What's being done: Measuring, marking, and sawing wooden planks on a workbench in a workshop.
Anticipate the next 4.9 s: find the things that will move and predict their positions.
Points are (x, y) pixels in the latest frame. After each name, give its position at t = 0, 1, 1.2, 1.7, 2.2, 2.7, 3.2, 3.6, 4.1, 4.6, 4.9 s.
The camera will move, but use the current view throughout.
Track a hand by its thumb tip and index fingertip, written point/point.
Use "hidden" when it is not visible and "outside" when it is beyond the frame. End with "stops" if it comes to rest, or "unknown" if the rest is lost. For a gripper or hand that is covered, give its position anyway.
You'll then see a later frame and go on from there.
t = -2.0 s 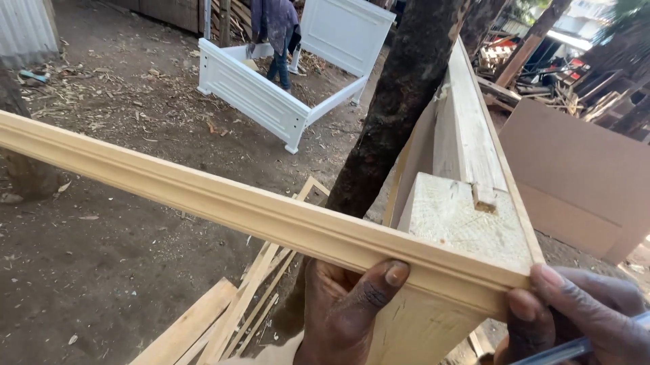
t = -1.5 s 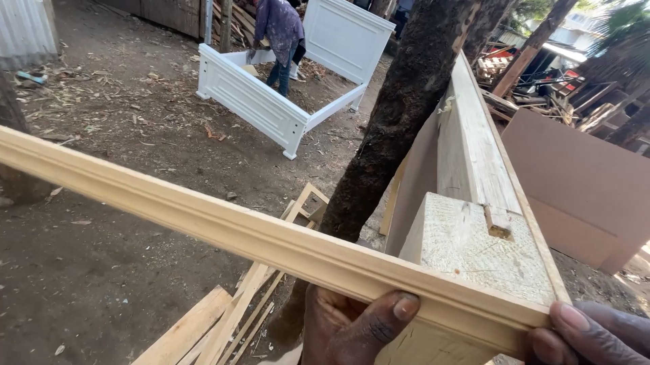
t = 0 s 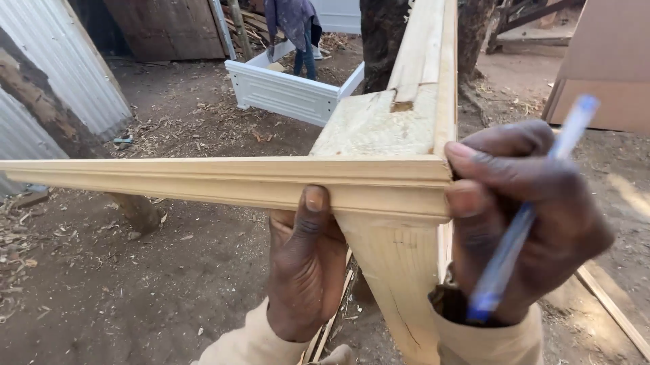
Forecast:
long wooden moulding strip: (234, 182) (194, 197) (196, 197) (234, 186) (239, 182) (246, 182) (231, 181) (240, 185) (233, 184) (242, 185) (231, 295)
blue ballpoint pen: (530, 211) outside (536, 32) (344, 58) (273, 113) (298, 127) (282, 119) (298, 116) (299, 117) (395, 229) (452, 294)
left hand: (315, 190)/(328, 148) (291, 207)/(306, 189) (278, 207)/(303, 178) (300, 194)/(295, 186) (314, 193)/(318, 184) (319, 191)/(319, 176) (294, 184)/(317, 157) (310, 189)/(328, 175) (293, 185)/(312, 161) (315, 198)/(328, 188) (306, 289)/(328, 280)
right hand: (457, 189)/(468, 162) outside outside/(615, 34) outside/(322, 20) (246, 69)/(267, 112) (276, 123)/(305, 152) (282, 152)/(297, 178) (301, 135)/(318, 160) (306, 137)/(320, 159) unknown

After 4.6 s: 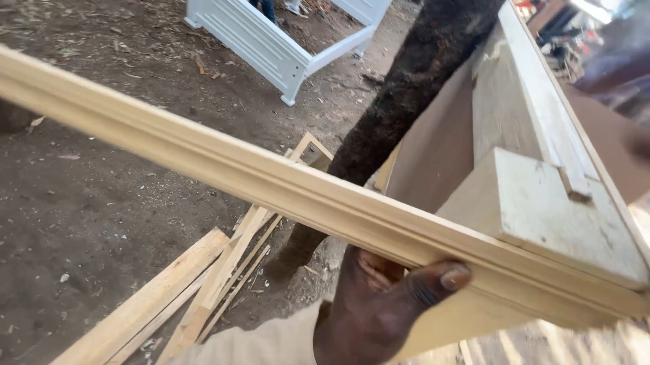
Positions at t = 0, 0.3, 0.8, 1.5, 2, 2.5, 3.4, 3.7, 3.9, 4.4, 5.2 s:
long wooden moulding strip: (320, 201) (291, 348) outside outside outside outside outside outside outside outside hidden
blue ballpoint pen: (482, 308) outside outside outside outside outside outside hidden hidden hidden hidden
left hand: (463, 278)/(432, 245) (394, 361)/(404, 347) outside outside outside outside outside outside outside unknown

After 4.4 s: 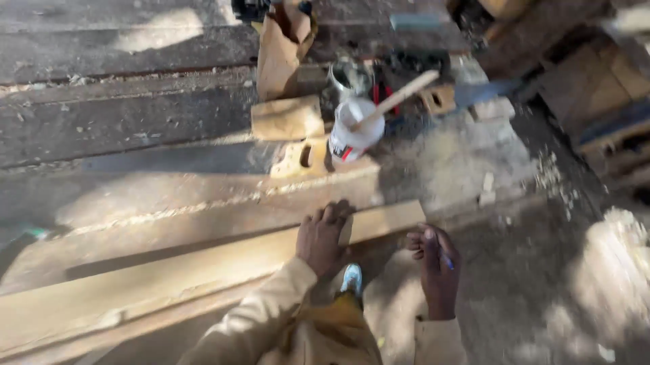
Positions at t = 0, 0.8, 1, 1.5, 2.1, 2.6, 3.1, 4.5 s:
long wooden moulding strip: (208, 269) (324, 213) (328, 211) (325, 218) (330, 209) (342, 207) (344, 208) (342, 212)
blue ballpoint pen: (445, 259) (458, 125) (428, 128) (460, 127) (425, 121) (450, 215) (476, 208) (457, 190)
metal try square: hidden (432, 106) (445, 97) (436, 105) (417, 105) (415, 192) (423, 184) (422, 179)
left hand: (349, 250)/(350, 206) (407, 208)/(399, 182) (406, 211)/(400, 185) (402, 217)/(391, 191) (422, 211)/(415, 187) (414, 201)/(410, 183) (436, 220)/(426, 191) (426, 221)/(428, 189)
right hand: (429, 230)/(416, 225) (437, 117)/(443, 104) (423, 118)/(434, 111) (447, 118)/(448, 116) (420, 120)/(434, 113) (443, 204)/(441, 198) (467, 199)/(456, 195) (448, 187)/(445, 181)

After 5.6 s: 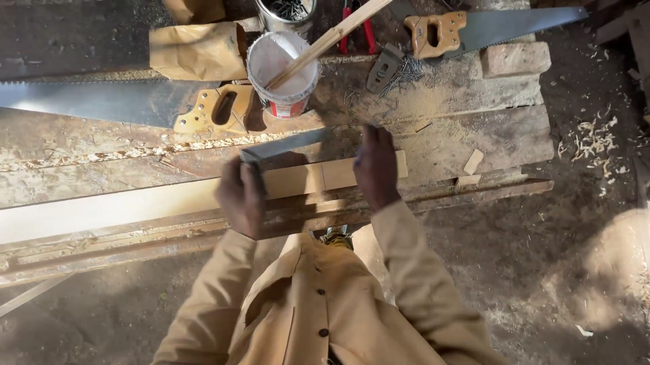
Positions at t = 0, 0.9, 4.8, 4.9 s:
long wooden moulding strip: (203, 196) (293, 184) (431, 108) (451, 111)
metal try square: (274, 149) (222, 136) hidden hidden
hand saw with wooden handle: (490, 28) (490, 28) (602, 200) (604, 196)
left hand: (248, 167)/(252, 164) (409, 190)/(395, 154) (525, 109)/(532, 82) (527, 109)/(530, 84)
right hand: (366, 148)/(361, 129) (520, 120)/(521, 111) outside/(637, 268) unknown

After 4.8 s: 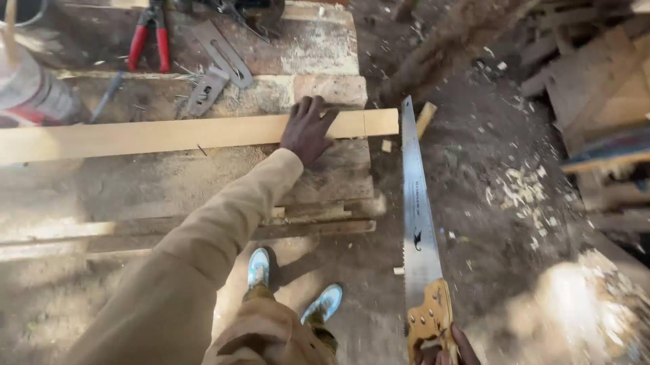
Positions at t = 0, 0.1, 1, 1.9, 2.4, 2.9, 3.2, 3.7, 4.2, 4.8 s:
long wooden moulding strip: (198, 134) (215, 138) (244, 138) (233, 135) (245, 134) (250, 133) (240, 131) (245, 127) (258, 128) (249, 132)
hand saw with wooden handle: (421, 243) (420, 239) (402, 190) (394, 167) (389, 110) (387, 90) (386, 153) (385, 91) (398, 145) (401, 167)
left hand: (331, 142)/(334, 115) (331, 142)/(330, 116) (362, 139)/(371, 109) (360, 138)/(367, 107) (355, 136)/(355, 91) (357, 137)/(359, 92) (355, 136)/(356, 93) (363, 140)/(359, 87) stops

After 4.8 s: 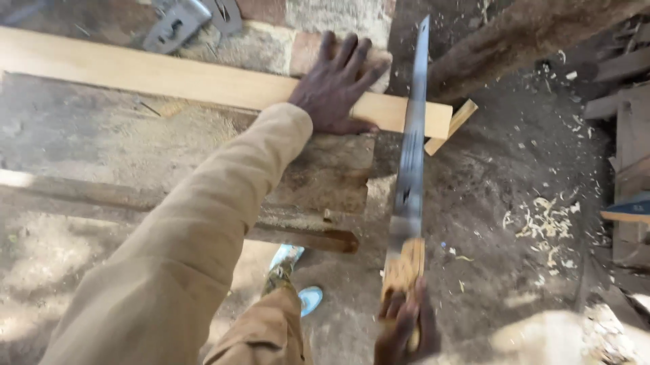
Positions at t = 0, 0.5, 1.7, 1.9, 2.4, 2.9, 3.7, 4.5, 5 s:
long wooden moulding strip: (225, 86) (223, 79) (242, 87) (245, 91) (249, 87) (244, 83) (248, 90) (227, 85) (214, 78)
hand saw with wooden handle: (409, 193) (400, 223) (397, 218) (420, 133) (418, 144) (403, 169) (425, 155) (440, 164) (432, 156)
left hand: (380, 131)/(387, 57) (386, 134)/(395, 61) (384, 128)/(391, 58) (387, 131)/(392, 61) (386, 130)/(395, 58) (386, 127)/(394, 57) (380, 133)/(390, 63) (347, 120)/(335, 100) (337, 94)/(342, 79)
right hand: (411, 295)/(417, 276) (403, 328)/(386, 321) (386, 336)/(398, 314) (410, 244)/(416, 227) (406, 255)/(412, 244) (390, 281)/(394, 271) (403, 267)/(410, 247) (440, 244)/(452, 208) (444, 246)/(454, 210)

